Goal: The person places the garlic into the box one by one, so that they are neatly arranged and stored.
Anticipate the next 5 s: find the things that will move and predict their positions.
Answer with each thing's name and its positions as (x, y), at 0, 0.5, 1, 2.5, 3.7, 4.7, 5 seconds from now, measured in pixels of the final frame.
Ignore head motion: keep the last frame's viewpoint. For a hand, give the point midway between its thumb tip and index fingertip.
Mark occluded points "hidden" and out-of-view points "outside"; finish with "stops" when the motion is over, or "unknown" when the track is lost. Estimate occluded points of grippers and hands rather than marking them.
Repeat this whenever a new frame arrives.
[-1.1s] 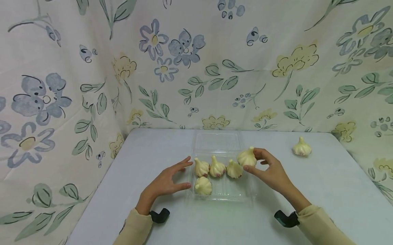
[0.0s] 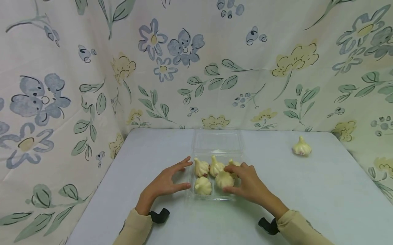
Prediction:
white garlic bulb: (225, 180) (222, 182) (220, 183) stops
right hand: (223, 182) (220, 186) (218, 186) (231, 178) (265, 168) (291, 155) (300, 152)

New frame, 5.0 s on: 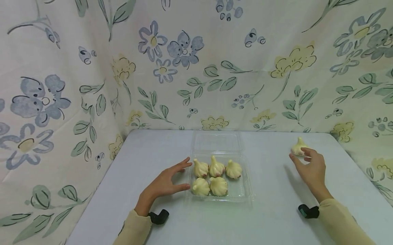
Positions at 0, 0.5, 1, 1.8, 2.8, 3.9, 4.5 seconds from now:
white garlic bulb: (300, 148) (300, 148) (300, 148) (300, 148) (301, 148) (293, 150) (283, 153)
right hand: (298, 153) (307, 154) (308, 149) (302, 147) (305, 146) (296, 150) (286, 153)

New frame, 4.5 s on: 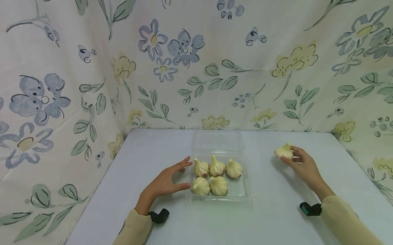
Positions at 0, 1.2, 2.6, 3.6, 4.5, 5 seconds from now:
white garlic bulb: (284, 152) (257, 159) (239, 181) (238, 186) stops
right hand: (287, 152) (258, 160) (238, 183) (237, 187) (240, 170) (250, 151)

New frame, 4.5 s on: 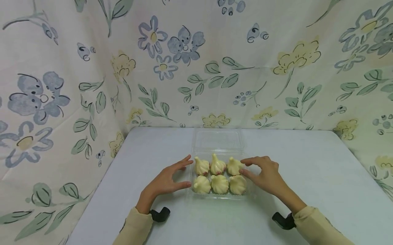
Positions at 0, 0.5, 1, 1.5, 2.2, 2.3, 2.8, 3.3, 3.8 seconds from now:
right hand: (241, 169) (251, 149) (247, 145) (242, 141) (242, 138) (242, 137) (243, 135) (245, 136) (248, 143)

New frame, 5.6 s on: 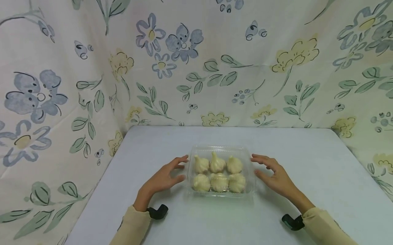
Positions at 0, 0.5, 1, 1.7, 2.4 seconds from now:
left hand: (187, 169) (187, 171) (189, 177) (187, 187) (187, 189)
right hand: (253, 166) (254, 167) (252, 174) (251, 185) (252, 189)

